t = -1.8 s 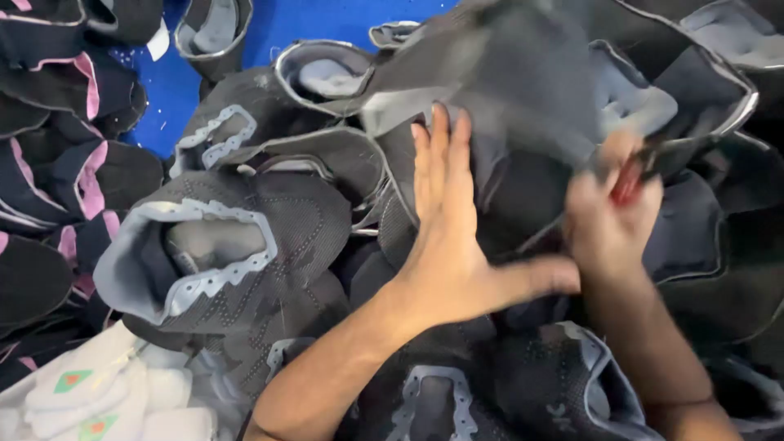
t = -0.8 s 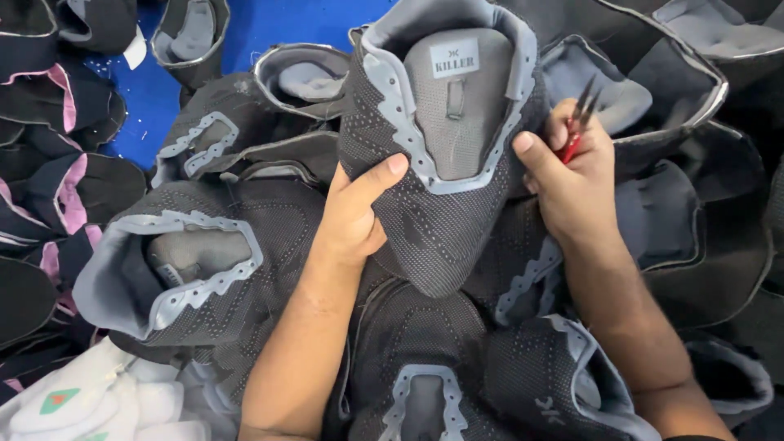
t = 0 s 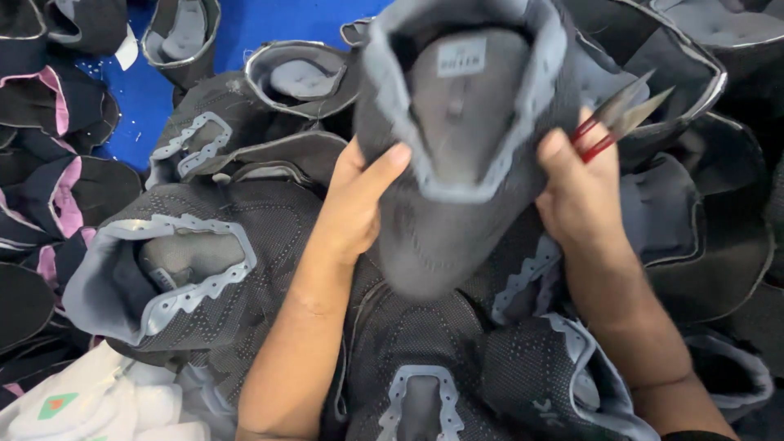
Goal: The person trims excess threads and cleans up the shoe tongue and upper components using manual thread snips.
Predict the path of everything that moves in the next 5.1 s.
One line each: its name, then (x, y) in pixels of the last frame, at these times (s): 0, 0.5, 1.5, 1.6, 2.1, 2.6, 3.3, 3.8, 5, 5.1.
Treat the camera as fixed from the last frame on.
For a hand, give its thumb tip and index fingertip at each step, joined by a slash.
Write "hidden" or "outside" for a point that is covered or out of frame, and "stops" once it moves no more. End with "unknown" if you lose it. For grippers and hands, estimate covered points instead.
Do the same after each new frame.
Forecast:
red-handled thread snips: (612, 123) (543, 124) (478, 193) (488, 188) (472, 172) (473, 184) (474, 182) (565, 145) (557, 165) (557, 174)
black shoe upper with grey trim: (459, 141) (446, 129) (449, 143) (448, 145) (438, 149) (441, 146) (443, 143) (453, 143) stops
left hand: (396, 157)/(408, 117) (443, 176)/(420, 124) (438, 162)/(434, 159) (451, 176)/(444, 172) (431, 196)/(405, 188) (447, 191)/(438, 184) (432, 181)/(433, 183) (439, 161)/(360, 84) (412, 237)/(413, 135) (414, 210)/(407, 138)
right hand: (532, 151)/(526, 112) (499, 141)/(499, 126) (460, 202)/(491, 194) (462, 185)/(491, 188) (460, 187)/(493, 181) (449, 195)/(482, 195) (454, 188)/(477, 193) (509, 135)/(543, 160) (528, 171)/(506, 215) (525, 172)/(486, 189)

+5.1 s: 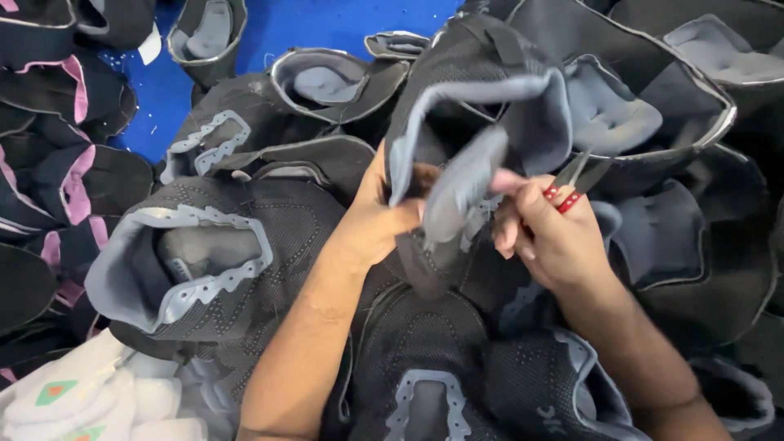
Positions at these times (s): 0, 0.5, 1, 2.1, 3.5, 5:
red-handled thread snips: (572, 185) (564, 195) (589, 187) (488, 200) (503, 198) (496, 189)
black shoe upper with grey trim: (472, 153) (460, 165) (450, 174) (449, 183) stops
left hand: (430, 213)/(426, 142) (413, 148)/(353, 97) (421, 163)/(434, 173) (375, 128)/(420, 137) (410, 154)/(447, 154) (418, 153)/(417, 121)
right hand: (541, 181)/(502, 196) (514, 190)/(514, 198) (577, 179)/(527, 162) (475, 213)/(503, 199) (484, 213)/(511, 195) (477, 209)/(505, 197)

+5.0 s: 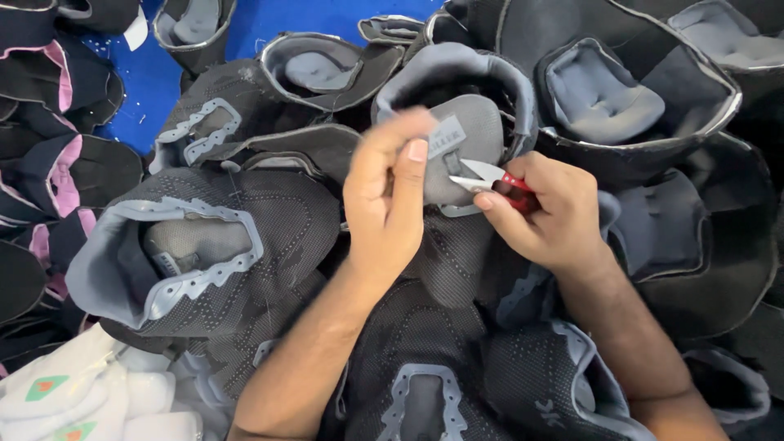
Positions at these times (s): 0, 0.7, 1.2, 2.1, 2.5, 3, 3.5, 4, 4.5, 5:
red-handled thread snips: (496, 183) (507, 176) (530, 163) (552, 196) (508, 211) (576, 175) (601, 154) (555, 178) (561, 167) (598, 124)
black shoe upper with grey trim: (453, 178) (452, 173) (455, 171) (482, 184) (469, 196) (471, 191) (370, 113) (438, 117) (445, 124) (479, 134)
left hand: (416, 145)/(416, 111) (453, 171)/(456, 163) (447, 169)/(451, 162) (415, 162)/(416, 166) (413, 162)/(416, 159) (331, 117)/(396, 77) (324, 160)/(286, 84) (306, 126)/(352, 112) (284, 137)/(350, 91) (395, 177)/(442, 151)
right hand: (477, 202)/(506, 191) (484, 192)/(521, 181) (503, 178)/(522, 182) (501, 165)/(554, 193) (481, 190)/(532, 202) (507, 168)/(557, 184) (554, 141)/(575, 172) (512, 179)/(519, 140) (517, 170)/(525, 131) (568, 117)/(555, 118)

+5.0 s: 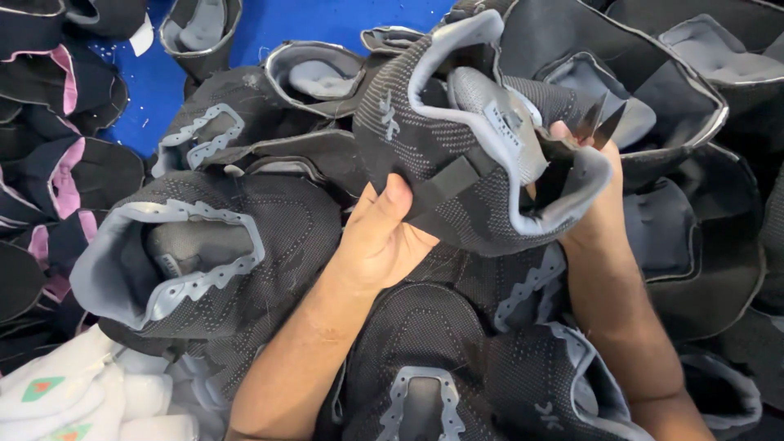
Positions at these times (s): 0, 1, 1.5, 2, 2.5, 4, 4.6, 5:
red-handled thread snips: (593, 132) (607, 183) (579, 161) (579, 158) (516, 207) (507, 213) (517, 210) (655, 127)
black shoe upper with grey trim: (478, 141) (496, 228) (470, 198) (463, 194) (453, 201) (451, 206) (448, 223) (442, 266)
left hand: (395, 183)/(441, 157) (427, 242)/(459, 183) (435, 174)/(438, 144) (441, 178)/(437, 142) (429, 178)/(430, 149) (431, 178)/(437, 151) (432, 175)/(440, 151) (390, 220)/(418, 181)
right hand: (564, 125)/(551, 126) (574, 187)/(561, 146) (524, 156)/(525, 114) (516, 165)/(548, 107) (495, 201)/(484, 191) (495, 207)/(478, 198) (496, 216)/(498, 215) (636, 126)/(610, 137)

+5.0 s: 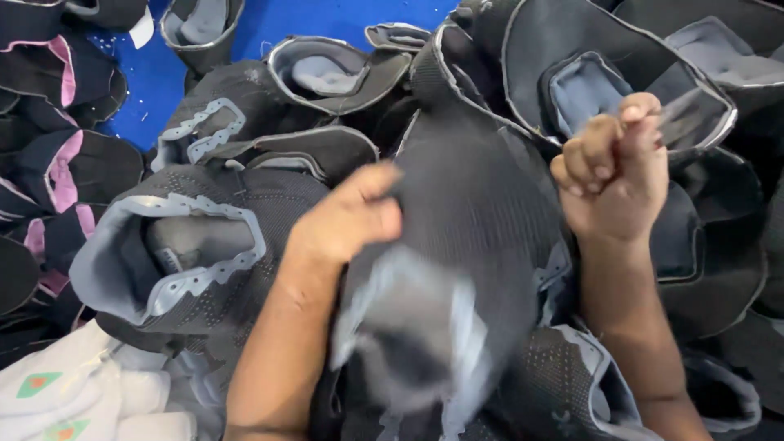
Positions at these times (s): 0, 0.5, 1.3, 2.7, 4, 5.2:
red-handled thread snips: (662, 127) (642, 149) (754, 100) outside (529, 191) (463, 182)
black shoe upper with grey trim: (615, 86) (615, 86) (611, 83) (671, 82) (382, 308) (384, 312)
black shoe upper with grey trim: (720, 51) (720, 51) (720, 51) outside (647, 118) (647, 118)
left hand: (396, 216)/(424, 178) (292, 108)/(321, 66) (464, 182)/(460, 140) (494, 177)/(500, 131) (422, 206)/(390, 207) (413, 254)/(429, 217)
right hand: (643, 127)/(617, 137) (664, 143)/(608, 151) (723, 90)/(714, 66) (728, 102)/(694, 80) (487, 208)/(454, 195) (478, 188)/(473, 218)

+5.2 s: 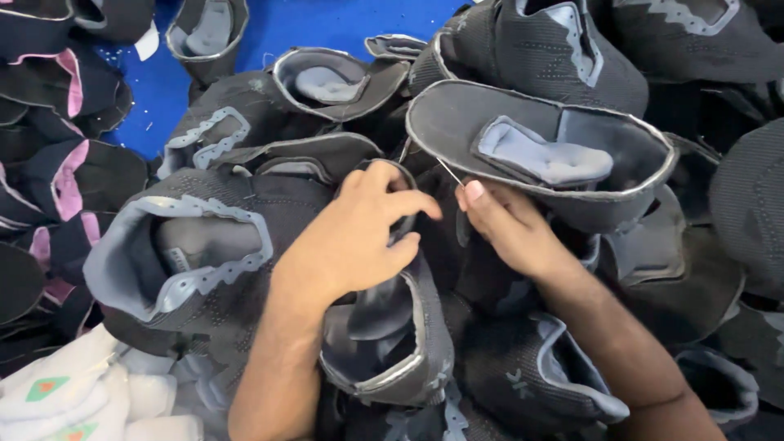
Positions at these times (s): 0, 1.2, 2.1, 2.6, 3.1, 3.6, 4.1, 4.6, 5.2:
red-handled thread snips: (458, 181) (447, 236) (580, 144) (562, 155) (559, 178) (595, 164) (547, 174) (479, 196) (526, 171)
black shoe upper with grey trim: (386, 300) (356, 302) (441, 209) (453, 186) (450, 189) (456, 200) (437, 198) (412, 214) (405, 205)
left hand: (412, 246)/(427, 212) (374, 221)/(387, 225) (401, 163)/(397, 151) (368, 167)/(356, 151) (493, 284)/(463, 195) (401, 256)/(429, 239) (398, 196)/(417, 191) (411, 227)/(419, 226) (442, 239)/(428, 228)
right hand: (472, 187)/(469, 216) (452, 222)/(442, 253) (552, 148)/(531, 135) (524, 163)/(506, 153) (522, 182)/(505, 159) (633, 168)/(550, 161) (495, 190)/(491, 182) (465, 193)/(459, 180) (505, 171)/(491, 172)

